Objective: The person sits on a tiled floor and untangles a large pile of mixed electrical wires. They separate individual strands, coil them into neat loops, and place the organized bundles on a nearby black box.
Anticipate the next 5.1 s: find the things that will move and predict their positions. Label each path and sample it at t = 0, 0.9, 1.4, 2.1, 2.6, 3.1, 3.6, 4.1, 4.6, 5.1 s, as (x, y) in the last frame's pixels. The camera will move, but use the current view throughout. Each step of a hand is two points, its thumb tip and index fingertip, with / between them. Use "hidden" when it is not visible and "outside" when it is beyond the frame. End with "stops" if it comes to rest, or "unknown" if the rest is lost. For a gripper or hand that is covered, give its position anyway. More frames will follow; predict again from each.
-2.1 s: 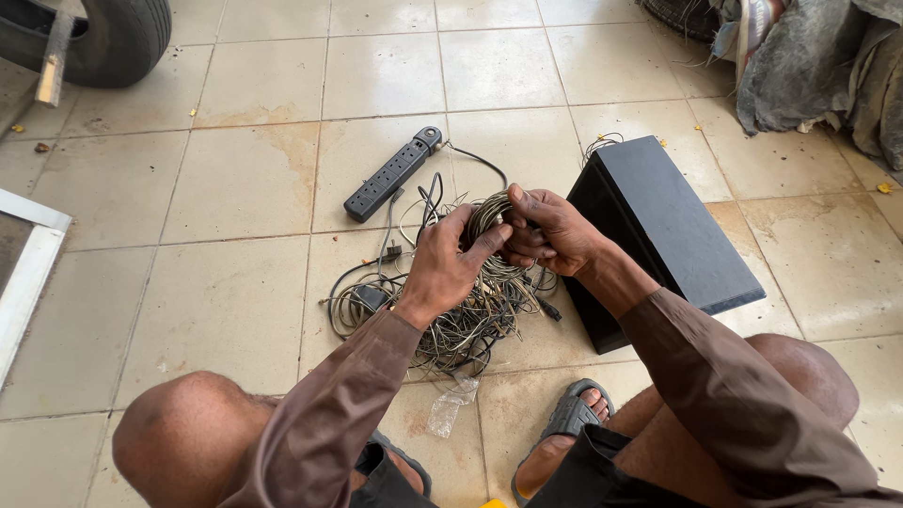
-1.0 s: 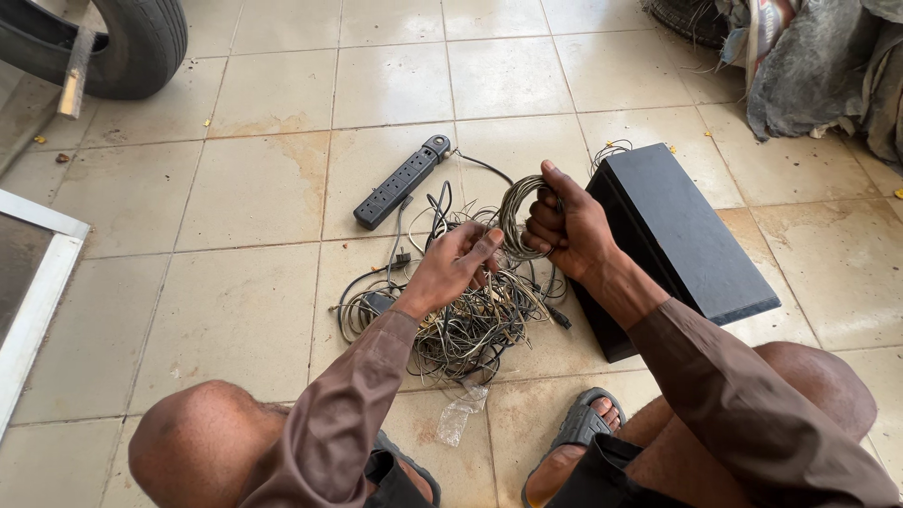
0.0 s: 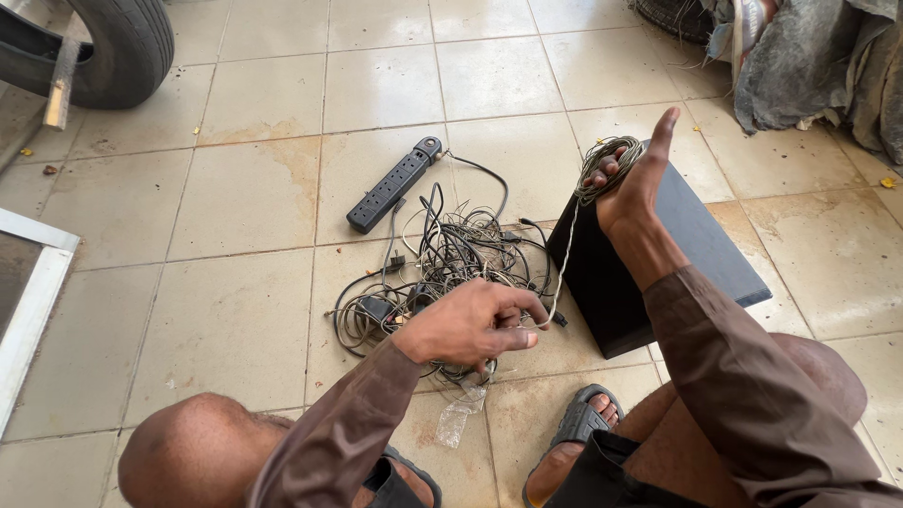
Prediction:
coil of olive-grey wire: (607, 168) (467, 241) (530, 201) (651, 147) (622, 159) (530, 209) (504, 240) (504, 235) (492, 243) (502, 246)
left hand: (535, 333)/(543, 321) (398, 187)/(406, 193) (431, 217)/(421, 227) (375, 267)/(370, 269) (353, 218)/(372, 238) unknown
right hand: (679, 117)/(627, 156) (472, 235)/(484, 262) (560, 149)/(554, 195) (708, 120)/(679, 135) (675, 123)/(644, 148) (553, 163)/(543, 195) (508, 192)/(517, 227) (513, 182)/(521, 221) (498, 191)/(507, 230) (507, 185)/(503, 224)

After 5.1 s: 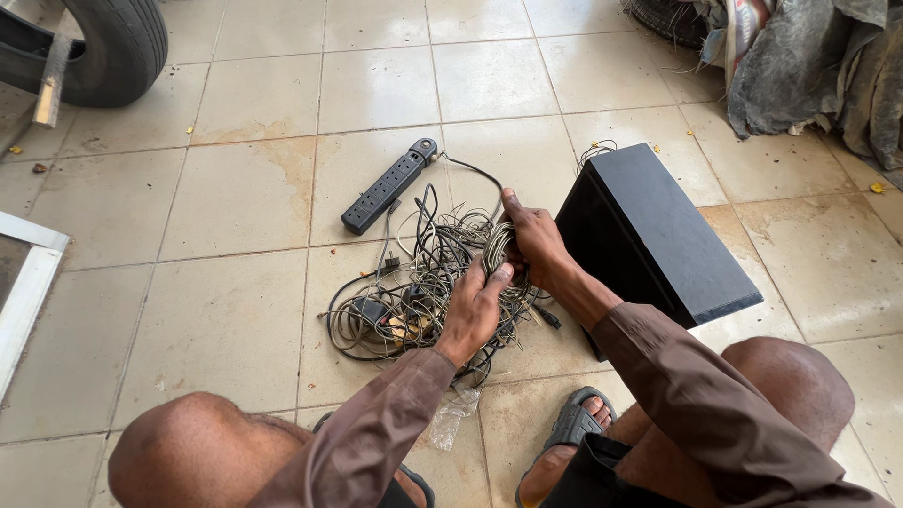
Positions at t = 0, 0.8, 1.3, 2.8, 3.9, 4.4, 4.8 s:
coil of olive-grey wire: (499, 248) (487, 246) (486, 252) (402, 224) (455, 275) (456, 273) (444, 251)
left hand: (503, 263)/(507, 269) (476, 252)/(457, 251) (464, 227)/(470, 225) (372, 194)/(386, 198) (461, 238)/(460, 242) (436, 256)/(450, 250) (407, 225)/(426, 217)
right hand: (506, 187)/(501, 226) (502, 201)/(499, 224) (491, 208)/(490, 234) (450, 279)/(437, 298) (543, 190)/(533, 208) (465, 279)/(445, 259) (442, 294)/(433, 289)

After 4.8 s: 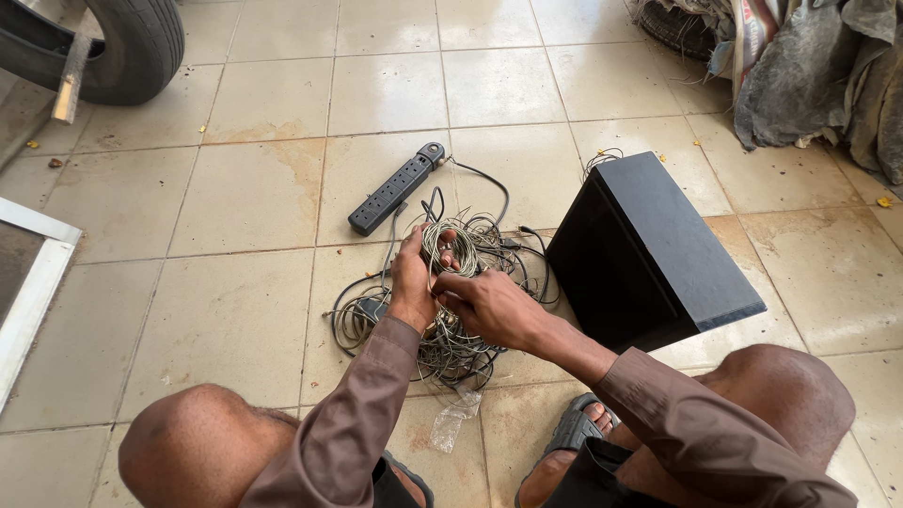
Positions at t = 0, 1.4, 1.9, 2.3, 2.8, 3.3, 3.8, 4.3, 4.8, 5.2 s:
coil of olive-grey wire: (449, 254) (321, 192) (359, 214) (463, 282) (427, 247) (424, 240) (481, 290) (472, 287) (448, 258) (425, 239)
left hand: (412, 229)/(431, 221) (281, 174)/(280, 159) (326, 192)/(330, 181) (449, 256)/(451, 244) (405, 233)/(400, 225) (394, 220)/(393, 213) (479, 269)/(481, 261) (463, 263)/(471, 272) (426, 227)/(429, 225) (402, 218)/(400, 211)
right hand: (447, 297)/(438, 292) (545, 231)/(550, 250) (580, 197)/(589, 216) (588, 195)/(597, 205) (458, 265)/(466, 261) (476, 287)/(467, 294) (502, 247)/(527, 267) (476, 264)/(468, 265) (442, 310)/(425, 288) (462, 298)/(438, 288)

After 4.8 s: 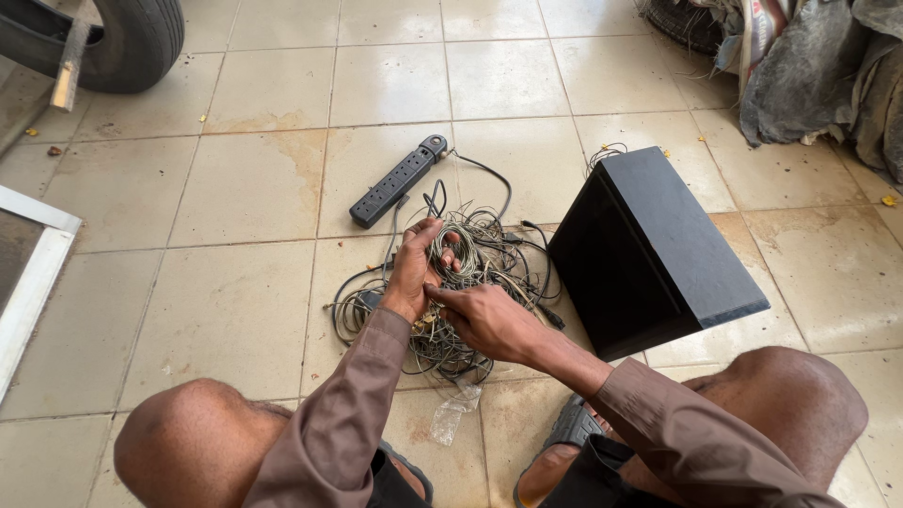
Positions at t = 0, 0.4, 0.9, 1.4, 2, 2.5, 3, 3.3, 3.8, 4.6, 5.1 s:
coil of olive-grey wire: (450, 254) (427, 235) (435, 237) (387, 228) (492, 303) (457, 284) (452, 255) (405, 222) (410, 220) (485, 263) (493, 264)
left hand: (429, 223)/(431, 220) (404, 213)/(402, 206) (412, 210)/(411, 200) (366, 200)/(365, 190) (497, 287)/(496, 277) (444, 259)/(467, 254) (425, 235)/(426, 223) (370, 204)/(375, 196) (372, 196)/(383, 185) (491, 246)/(481, 240) (472, 237)/(471, 245)
right hand: (444, 308)/(426, 285) (464, 295)/(440, 285) (497, 271)/(495, 282) (527, 244)/(541, 257) (534, 209)/(528, 222) (476, 298)/(450, 260) (470, 333)/(443, 288) (485, 291)/(467, 281) (538, 250)/(533, 230) (496, 212)/(485, 238) (513, 204)/(498, 248)

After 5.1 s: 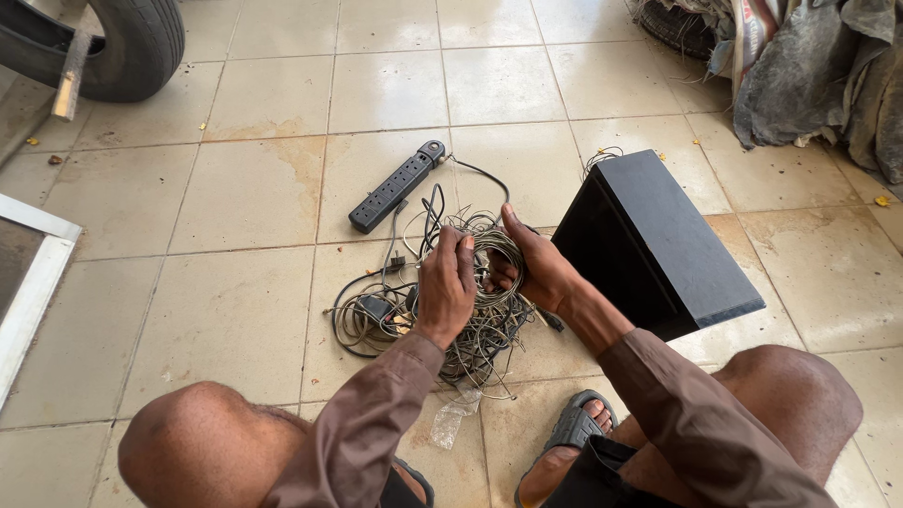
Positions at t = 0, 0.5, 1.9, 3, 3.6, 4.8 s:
coil of olive-grey wire: (491, 265) (494, 268) (514, 237) (523, 206) (484, 248) (656, 164)
left hand: (470, 239)/(470, 246) (481, 236)/(476, 243) (441, 230)/(444, 239) (498, 260)/(497, 256) (445, 229)/(434, 225) (514, 313)/(521, 300)
right hand: (511, 206)/(497, 249) (491, 240)/(494, 266) (533, 195)/(532, 223) (538, 234)/(514, 212) (493, 235)/(485, 262) (752, 154)/(670, 157)

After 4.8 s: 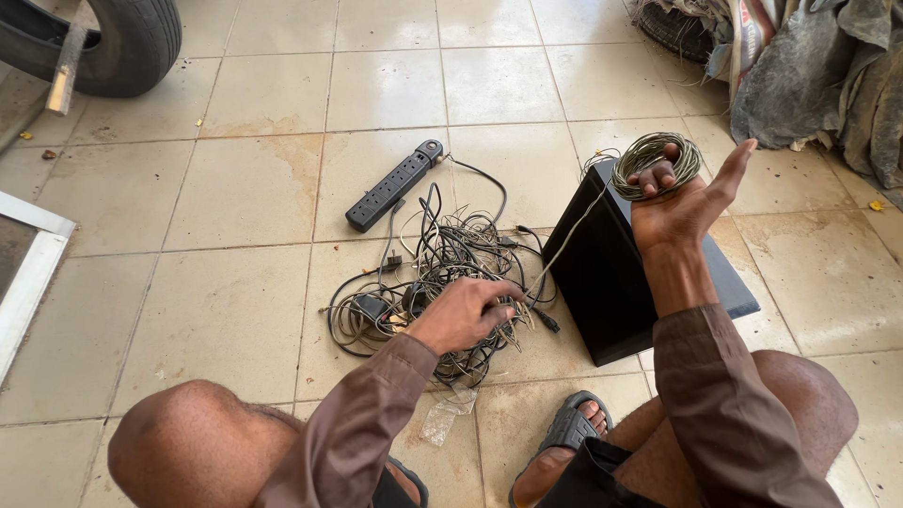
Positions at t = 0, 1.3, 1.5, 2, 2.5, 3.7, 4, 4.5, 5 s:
coil of olive-grey wire: (656, 167) (498, 247) (538, 219) (531, 234) (518, 234) (496, 239) (488, 262) (553, 190) (664, 158)
left hand: (515, 314)/(521, 301) (456, 246)/(448, 257) (479, 293)/(473, 306) (432, 201)/(450, 217) (387, 206)/(398, 197) (433, 161)/(459, 171) (345, 145)/(376, 148) (501, 286)/(502, 267) (366, 195)/(378, 206)
right hand: (752, 157)/(671, 159) (514, 212)/(505, 251) (566, 179)/(546, 213) (554, 195)/(535, 223) (542, 196)/(523, 226) (517, 207)/(500, 237) (502, 227)/(489, 257) (598, 150)/(572, 180) (719, 125)/(679, 149)

